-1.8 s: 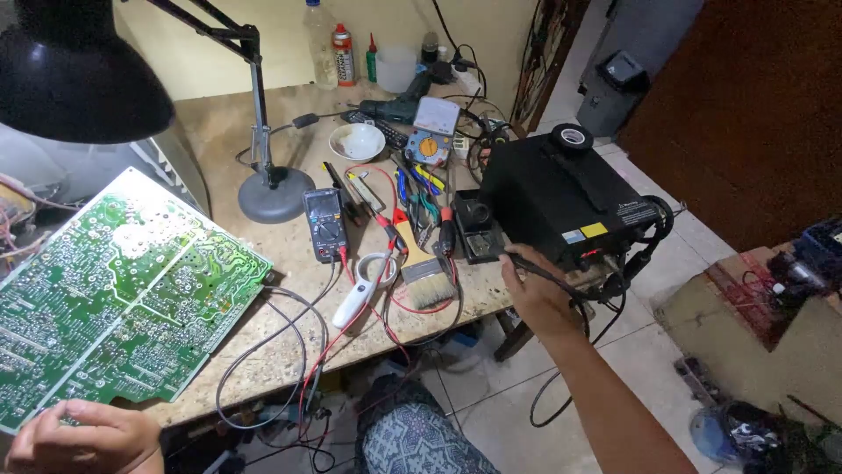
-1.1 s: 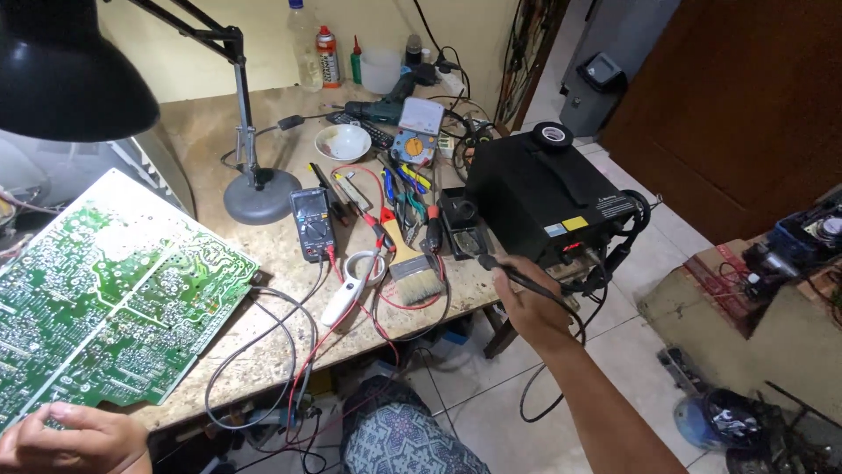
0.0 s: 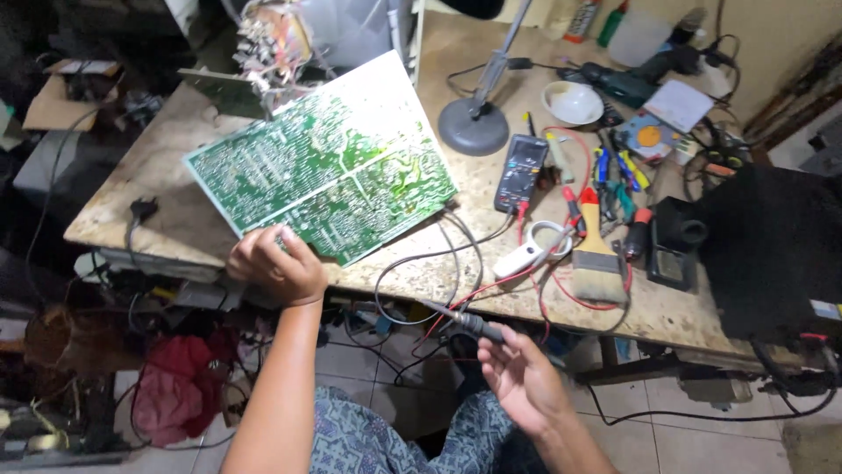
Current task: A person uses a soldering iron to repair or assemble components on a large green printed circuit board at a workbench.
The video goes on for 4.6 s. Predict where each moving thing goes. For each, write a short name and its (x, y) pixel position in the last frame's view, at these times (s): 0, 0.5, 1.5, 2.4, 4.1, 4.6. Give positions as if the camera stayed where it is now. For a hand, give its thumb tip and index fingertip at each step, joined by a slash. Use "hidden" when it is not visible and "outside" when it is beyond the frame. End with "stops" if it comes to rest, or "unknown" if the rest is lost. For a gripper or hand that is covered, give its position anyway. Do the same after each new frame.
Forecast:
soldering iron with grey grip: (482, 327) (501, 464) (435, 220) (431, 236) (314, 279) (349, 262)
left hand: (280, 233)/(281, 231) (288, 237)/(286, 233) (267, 229)/(267, 229) (269, 262)/(261, 259) (322, 289)/(311, 291) (350, 275)/(333, 300)
right hand: (507, 333)/(492, 327) (526, 459)/(509, 458) (446, 218)/(439, 215) (449, 235)/(451, 231) (616, 185)/(607, 164) (453, 330)/(434, 325)

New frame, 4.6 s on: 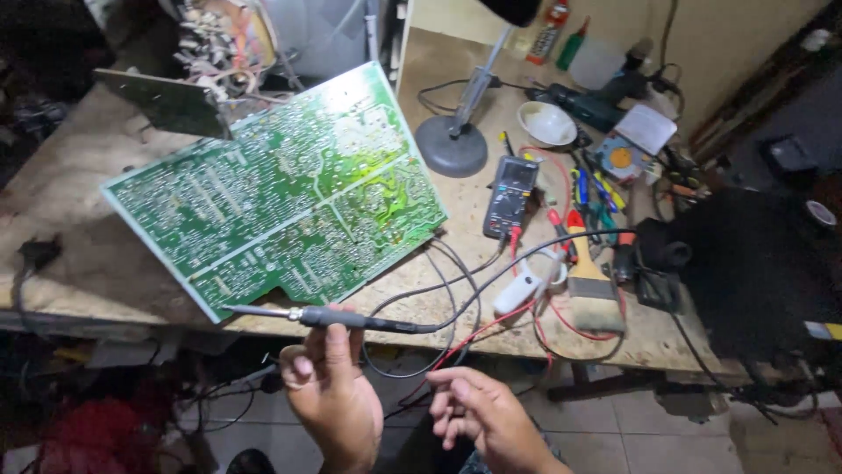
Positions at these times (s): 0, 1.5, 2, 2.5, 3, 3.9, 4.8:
soldering iron with grey grip: (329, 317) (400, 253) (418, 259) (426, 254) (424, 254) (403, 263) (411, 246)
left hand: (332, 334)/(311, 368) (265, 305)/(263, 301) (256, 304)/(253, 298) (270, 307)/(262, 303) (260, 307)/(253, 305) (271, 301)/(258, 300) (256, 304)/(247, 299)
right hand: (455, 388)/(429, 379) (415, 257)/(415, 244) (438, 248)/(432, 250) (452, 246)/(443, 233) (433, 254)/(445, 247) (422, 252)/(427, 258) (425, 250)/(424, 236)

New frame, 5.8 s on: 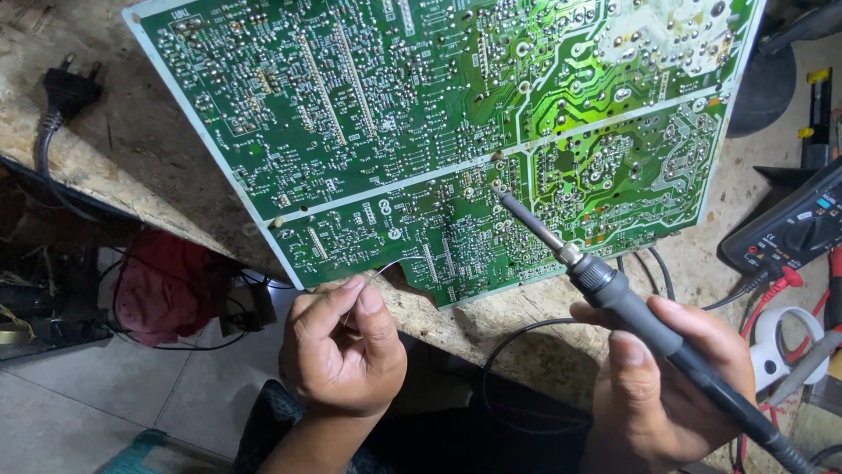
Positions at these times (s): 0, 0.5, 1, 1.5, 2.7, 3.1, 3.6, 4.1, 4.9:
soldering iron with grey grip: (628, 309) (592, 321) (585, 319) stops
thin solder wire: (388, 265) (408, 260) stops
left hand: (365, 293)/(352, 285) (396, 289)/(377, 282) (401, 290)/(384, 284) (401, 289)/(383, 283) (404, 292)/(385, 283) (395, 293)/(375, 288) (398, 291)/(380, 285) stops
right hand: (628, 336)/(663, 310) (606, 341)/(625, 317) (593, 339)/(615, 315) stops

